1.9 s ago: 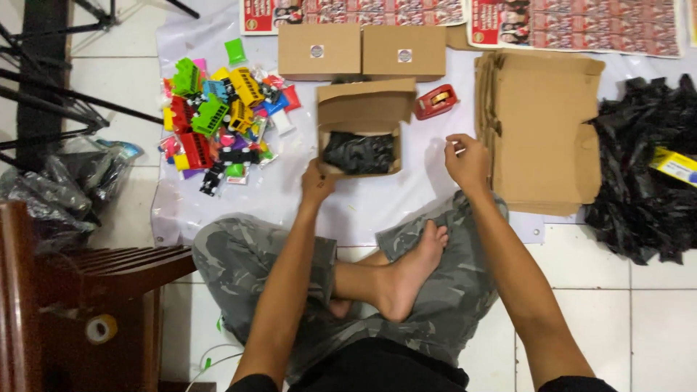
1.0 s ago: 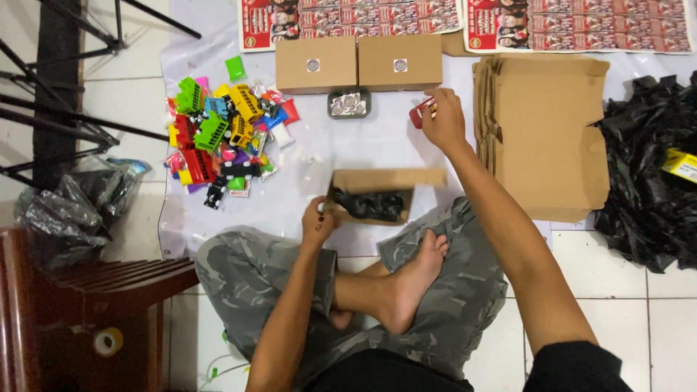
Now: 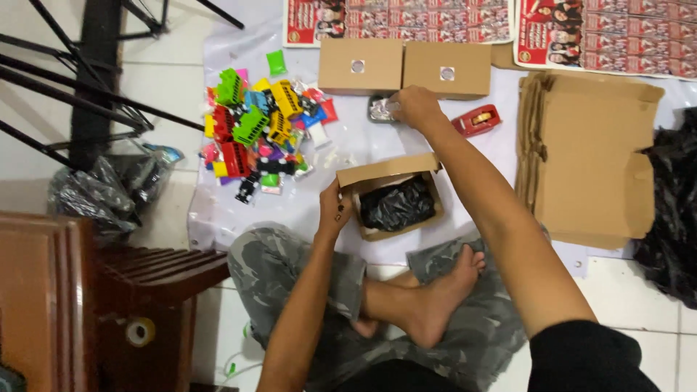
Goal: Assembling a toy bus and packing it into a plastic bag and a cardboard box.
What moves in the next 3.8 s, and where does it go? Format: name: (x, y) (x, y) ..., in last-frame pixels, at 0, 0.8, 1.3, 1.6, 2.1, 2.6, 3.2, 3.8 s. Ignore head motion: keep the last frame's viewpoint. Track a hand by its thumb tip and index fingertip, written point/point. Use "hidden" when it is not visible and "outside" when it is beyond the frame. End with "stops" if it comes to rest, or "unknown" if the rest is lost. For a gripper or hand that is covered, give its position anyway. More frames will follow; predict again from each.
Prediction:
cardboard box with black bag inside: (392, 198) (349, 169) (402, 153) (402, 155) (403, 153) (405, 153) (401, 160) (403, 181)
small round-logo sticker: hidden (401, 102) (417, 186) (399, 181) (403, 182) stops
left hand: (348, 189)/(352, 181) (303, 169)/(308, 167) (380, 142)/(358, 125) (357, 185)/(333, 162) (390, 197)/(397, 192) (367, 201)/(356, 185) (357, 173)/(349, 156) (359, 181)/(360, 173)
right hand: (393, 111)/(396, 103) (400, 103)/(400, 98) (418, 183)/(414, 180) (400, 178)/(394, 168) (420, 180)/(412, 174) (483, 130)/(483, 105) (476, 117)/(453, 114) (470, 148)/(448, 149)

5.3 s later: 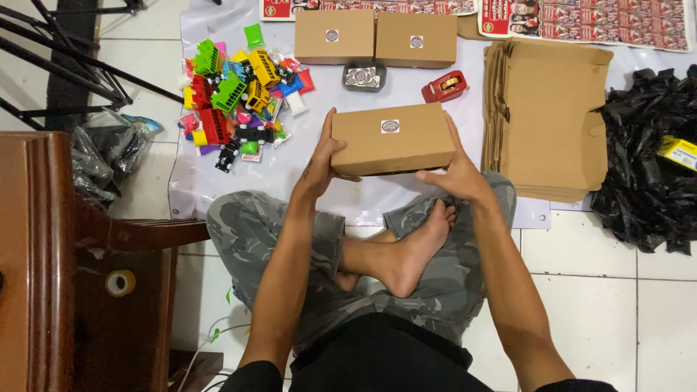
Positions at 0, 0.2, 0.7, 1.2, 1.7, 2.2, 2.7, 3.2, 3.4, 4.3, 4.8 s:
cardboard box with black bag inside: (392, 140) (405, 141) (418, 145) (423, 151) (419, 161) (427, 155) (418, 163) (406, 159) (419, 158) (427, 161) (427, 170)
left hand: (343, 142)/(332, 110) (344, 134)/(343, 106) (337, 176)/(340, 99) (354, 169)/(339, 103) (355, 168)/(342, 158) (358, 170)/(360, 160) (355, 164)/(331, 113) (359, 168)/(322, 111) (373, 169)/(327, 123) (369, 163)/(354, 156) (382, 166)/(362, 122)
right hand: (417, 174)/(446, 109) (422, 170)/(477, 99) (476, 137)/(482, 104) (487, 149)/(480, 126) (445, 154)/(488, 133) (466, 151)/(479, 143) (461, 162)/(474, 143) (457, 177)/(482, 130) (476, 165)/(500, 136) (499, 176)/(516, 153) (493, 184)/(507, 156)

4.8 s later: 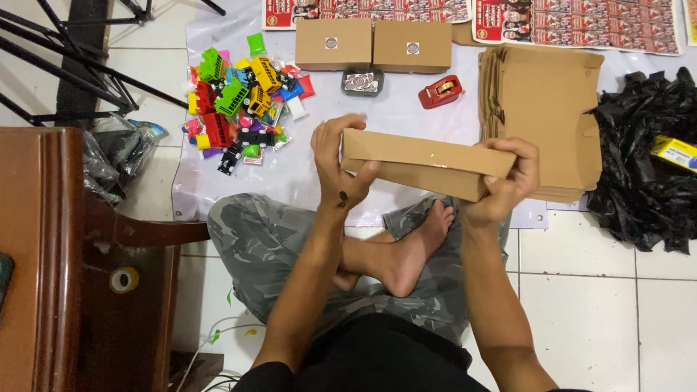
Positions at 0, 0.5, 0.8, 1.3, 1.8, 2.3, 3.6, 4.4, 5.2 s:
cardboard box with black bag inside: (425, 163) (414, 161) (412, 170) (436, 146) (572, 126) (554, 165) (516, 167) (495, 165) (508, 130)
left hand: (382, 159)/(362, 119) (388, 166)/(341, 103) (373, 176)/(357, 158) (407, 154)/(405, 107) (375, 111)/(374, 107) (434, 84)/(427, 85) (425, 87)/(423, 77) (414, 91)/(413, 80) (404, 97)/(396, 96)
right hand: (489, 177)/(502, 149) (448, 160)/(474, 133) (440, 181)/(474, 157) (458, 168)/(463, 145) (581, 162)/(615, 148) (569, 198)/(594, 183) (533, 202)/(556, 184) (511, 199)/(533, 181) (514, 165)/(529, 150)

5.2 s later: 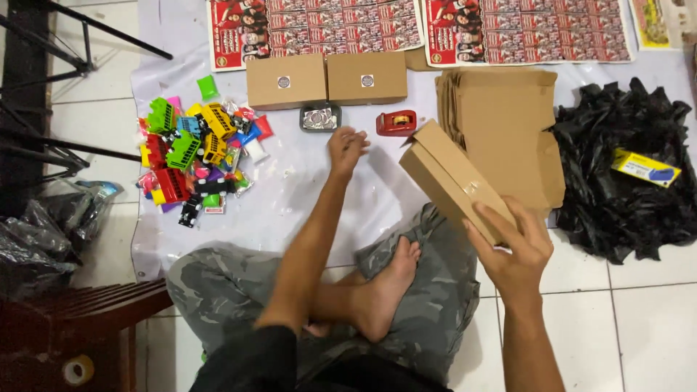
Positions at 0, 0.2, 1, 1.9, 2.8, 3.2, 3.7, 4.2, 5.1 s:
cardboard box with black bag inside: (457, 183) (444, 182) (415, 219) (415, 244) (352, 109) (371, 62) (406, 76) (386, 71) (365, 59)
left hand: (363, 132)/(356, 130) (366, 174)/(350, 176) (403, 235)/(381, 240) (394, 234)/(378, 211) (302, 132)/(294, 114) (333, 70)/(325, 54) (337, 85)/(326, 67) (351, 72)/(353, 76) (345, 82)/(320, 68)
right hand: (467, 218)/(478, 205) (453, 215)/(460, 203) (428, 252)/(428, 258) (432, 267)/(434, 269) (416, 141)/(426, 112) (413, 72)/(413, 65) (441, 37)/(427, 23) (371, 28)/outside (394, 76)/(400, 71)

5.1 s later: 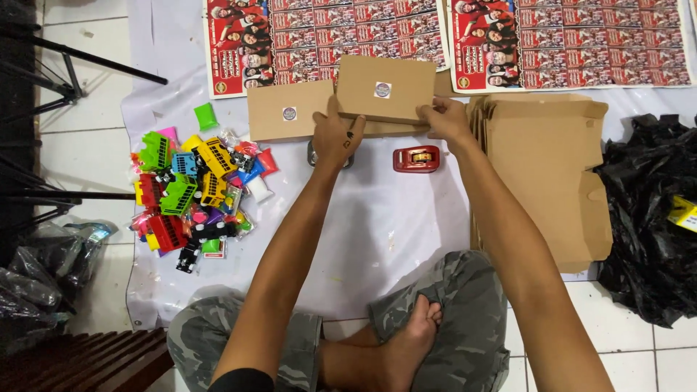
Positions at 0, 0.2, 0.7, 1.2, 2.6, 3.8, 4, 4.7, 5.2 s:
cardboard box with black bag inside: (386, 90) (391, 98) (387, 98) (394, 105) stops
bunch of flat cardboard box blanks: (544, 180) (544, 180) (544, 180) (544, 180) (544, 180) (547, 181) (548, 180) (624, 172) (513, 262)
left hand: (363, 119)/(334, 101) (358, 122)/(345, 119) (351, 125)/(339, 124) (345, 200)/(330, 183) (417, 291)/(412, 272) (392, 298)/(387, 277) (387, 297)/(383, 277) (452, 281)/(442, 253) (498, 244)/(465, 224)
right hand: (419, 110)/(426, 101) (423, 113)/(429, 107) (416, 114)/(427, 105) (528, 170)/(536, 160) (490, 229)/(500, 218) (487, 214)/(498, 222) (496, 211)/(501, 226) (661, 186)/(677, 197) (469, 303)/(474, 309)

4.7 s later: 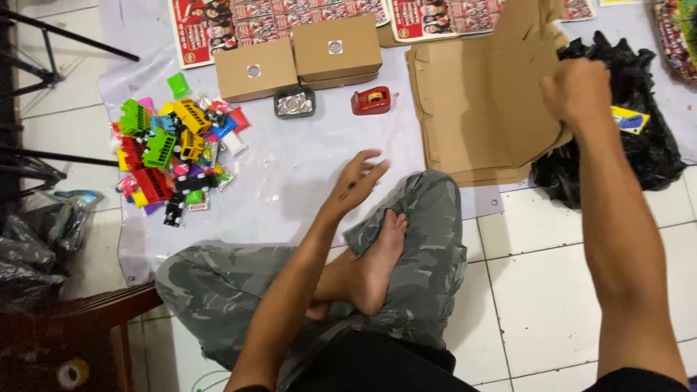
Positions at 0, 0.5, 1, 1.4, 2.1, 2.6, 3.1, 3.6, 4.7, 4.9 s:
bunch of flat cardboard box blanks: (528, 82) (446, 159) (398, 168) (327, 198) (319, 186) (375, 124) (484, 99) (429, 83) stops
single flat cardboard box blank: (463, 107) (463, 107) (463, 107) (471, 104) (474, 98) (569, 82) outside (487, 104) (492, 96) (522, 42)
left hand: (387, 163)/(383, 153) (427, 140)/(406, 141) (370, 175)/(365, 167) (292, 207)/(286, 190) (284, 206)/(277, 185) (339, 148)/(335, 134) (442, 104)/(434, 101) (412, 123)/(390, 106) (301, 168)/(302, 155) (294, 173)/(294, 157)
right hand: (550, 80)/(564, 89) (416, 202)/(420, 206) (407, 206)/(403, 201) (424, 142)/(437, 134) (459, 120)/(463, 132) (611, 81)/(613, 88) outside (438, 137)/(437, 136) (469, 107)/(469, 116) (522, 85)/(518, 98)

